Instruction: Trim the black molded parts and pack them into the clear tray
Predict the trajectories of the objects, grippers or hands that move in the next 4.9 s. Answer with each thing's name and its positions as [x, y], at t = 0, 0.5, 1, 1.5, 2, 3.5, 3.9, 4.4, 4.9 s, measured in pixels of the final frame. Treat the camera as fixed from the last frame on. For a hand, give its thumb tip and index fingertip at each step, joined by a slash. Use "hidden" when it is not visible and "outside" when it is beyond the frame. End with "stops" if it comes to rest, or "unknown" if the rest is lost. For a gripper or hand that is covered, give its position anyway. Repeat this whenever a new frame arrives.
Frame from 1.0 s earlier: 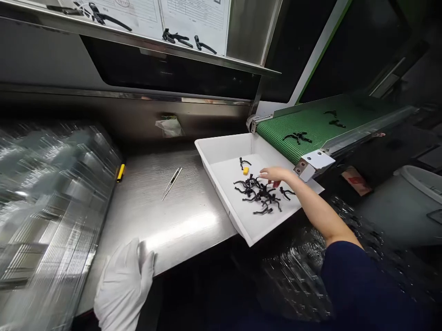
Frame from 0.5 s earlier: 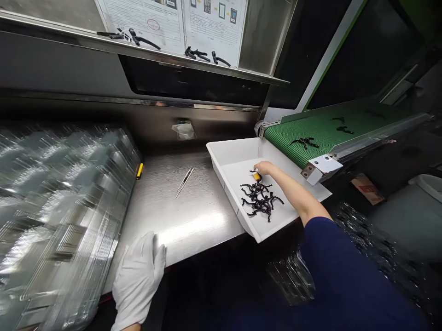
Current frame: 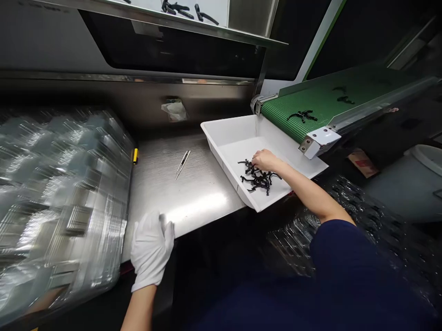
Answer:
yellow-handled trimming tool: [255, 156] [255, 156] [255, 156] [255, 156] [255, 156] hidden [207, 241] [209, 236] [206, 237]
black Y-shaped molded part: hidden [211, 238] [188, 270] [200, 262] [196, 284] [156, 305] [193, 269] [199, 265] [204, 265]
left hand: [171, 222]/[165, 212] [189, 261]/[200, 236] [184, 283]/[189, 275] [194, 275]/[200, 265] [184, 275]/[189, 265] [153, 291]/[157, 295] [188, 256]/[190, 259] [190, 264]/[195, 261] [199, 273]/[206, 268]
right hand: [256, 165]/[254, 167] [221, 240]/[222, 247] [194, 277]/[189, 273] [195, 266]/[197, 255] [199, 272]/[197, 269] [256, 153]/[259, 154] [214, 250]/[206, 238] [209, 244]/[195, 240] [210, 241]/[197, 241]

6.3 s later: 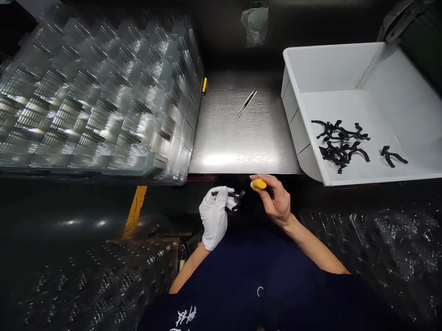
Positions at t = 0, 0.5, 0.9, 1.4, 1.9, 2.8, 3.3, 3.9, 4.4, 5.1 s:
yellow-handled trimming tool: [258, 185] [258, 180] [259, 181] [260, 180] [260, 182] [254, 191] [257, 180] [252, 195] [259, 177] [259, 202]
black Y-shaped molded part: [235, 200] [246, 206] [245, 204] [245, 204] [251, 202] [244, 204] [242, 203] [237, 200] [236, 196] [243, 189]
left hand: [224, 184]/[230, 188] [236, 195]/[241, 195] [236, 195]/[239, 194] [236, 195]/[239, 193] [238, 210]/[253, 202] [237, 195]/[238, 193] [235, 194]/[236, 193] [229, 188]/[231, 189] [230, 184]/[230, 188] [241, 199]/[247, 189]
right hand: [255, 189]/[254, 179] [256, 185]/[255, 178] [260, 179]/[258, 179] [261, 181]/[256, 170] [258, 187]/[251, 174] [254, 191]/[247, 182] [257, 183]/[253, 174] [252, 193]/[248, 185] [256, 184]/[253, 176] [242, 204]/[254, 209]

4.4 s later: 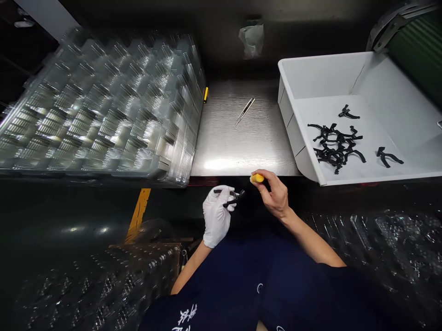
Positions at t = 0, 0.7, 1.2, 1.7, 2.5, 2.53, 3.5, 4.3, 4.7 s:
yellow-handled trimming tool: [257, 178] [257, 203] [270, 200] [268, 201] hidden hidden [276, 186] [248, 197] [257, 187]
black Y-shaped molded part: [235, 197] [242, 191] [241, 194] [242, 198] [258, 139] stops
black Y-shaped molded part: hidden hidden hidden hidden hidden hidden [241, 196] [246, 208] [250, 209]
left hand: [229, 186]/[230, 190] [240, 201]/[246, 191] [241, 197]/[245, 200] [240, 204]/[243, 202] [256, 137]/[251, 141] [255, 138]/[250, 139] [249, 195]/[246, 198] [237, 201]/[239, 201] [241, 207]/[248, 203]
right hand: [255, 186]/[251, 177] [241, 205]/[253, 210] [256, 200]/[253, 206] [254, 203]/[251, 205] [336, 136]/[334, 133] [335, 137]/[333, 134] [272, 194]/[259, 180] [252, 199]/[244, 194] [258, 192]/[251, 185]

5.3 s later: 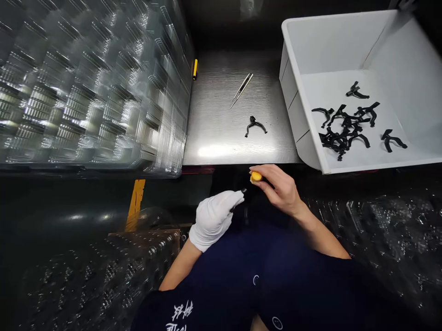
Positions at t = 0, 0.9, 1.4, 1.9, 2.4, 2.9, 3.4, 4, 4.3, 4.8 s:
yellow-handled trimming tool: [256, 177] [258, 175] [254, 168] [255, 171] [253, 186] [259, 171] [250, 170] [251, 178] [258, 173] [270, 188]
black Y-shaped molded part: [244, 199] [244, 196] [241, 193] [238, 191] [234, 188] [234, 186] [239, 194] [241, 194] [230, 197] [236, 182]
left hand: [233, 200]/[243, 194] [239, 192]/[242, 190] [234, 187]/[237, 186] [229, 182]/[232, 181] [227, 176]/[230, 178] [226, 175]/[229, 177] [232, 186]/[234, 183] [233, 194]/[239, 190] [232, 189]/[234, 180] [237, 185]/[234, 168]
right hand: [254, 182]/[245, 173] [255, 183]/[246, 174] [254, 177]/[246, 169] [255, 175]/[252, 164] [253, 183]/[249, 174] [255, 175]/[252, 165] [251, 177]/[244, 168] [249, 182]/[242, 170] [258, 175]/[251, 166] [251, 189]/[251, 194]

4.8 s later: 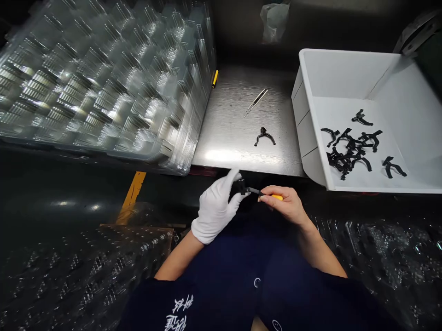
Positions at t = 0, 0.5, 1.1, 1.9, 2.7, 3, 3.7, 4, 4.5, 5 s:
yellow-handled trimming tool: [276, 198] [272, 197] [386, 147] [356, 140] [297, 168] [277, 177] [268, 179] [268, 180] [258, 186] [253, 192]
black Y-shaped molded part: [244, 188] [246, 190] [271, 143] stops
black Y-shaped molded part: hidden hidden hidden [337, 117] [272, 175] [248, 196] [250, 201] [248, 200] [247, 200] [235, 191]
left hand: [245, 191]/[243, 174] [240, 196]/[241, 190] [269, 140]/[264, 141] [288, 181]/[288, 174] unknown
right hand: [258, 196]/[256, 201] [257, 194]/[254, 196] [366, 142]/[360, 142] [344, 125]/[340, 124] unknown

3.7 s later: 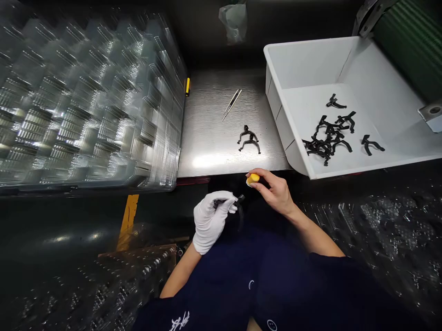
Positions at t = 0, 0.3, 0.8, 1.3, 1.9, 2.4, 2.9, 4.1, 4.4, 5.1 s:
yellow-handled trimming tool: [253, 179] [252, 180] [242, 189] [237, 197] [247, 179] [244, 188] [242, 190] [249, 188] [252, 195] [258, 193]
black Y-shaped molded part: [237, 205] [234, 205] [233, 205] [219, 198] [233, 203] [238, 206] [233, 204] [231, 195] [233, 194] [234, 191]
left hand: [232, 197]/[230, 195] [230, 194]/[227, 194] [227, 196]/[225, 195] [217, 187]/[215, 191] [228, 199]/[226, 198] [227, 211]/[239, 203] [229, 203]/[234, 200] [228, 194]/[231, 188] [230, 195]/[231, 184] [233, 211]/[233, 184]
right hand: [250, 183]/[247, 175] [250, 186]/[249, 175] [243, 193]/[236, 187] [240, 195]/[235, 186] [247, 182]/[244, 172] [243, 190]/[232, 182] [242, 191]/[233, 184] [242, 192]/[241, 191] [236, 199]/[242, 201] [243, 194]/[249, 199]

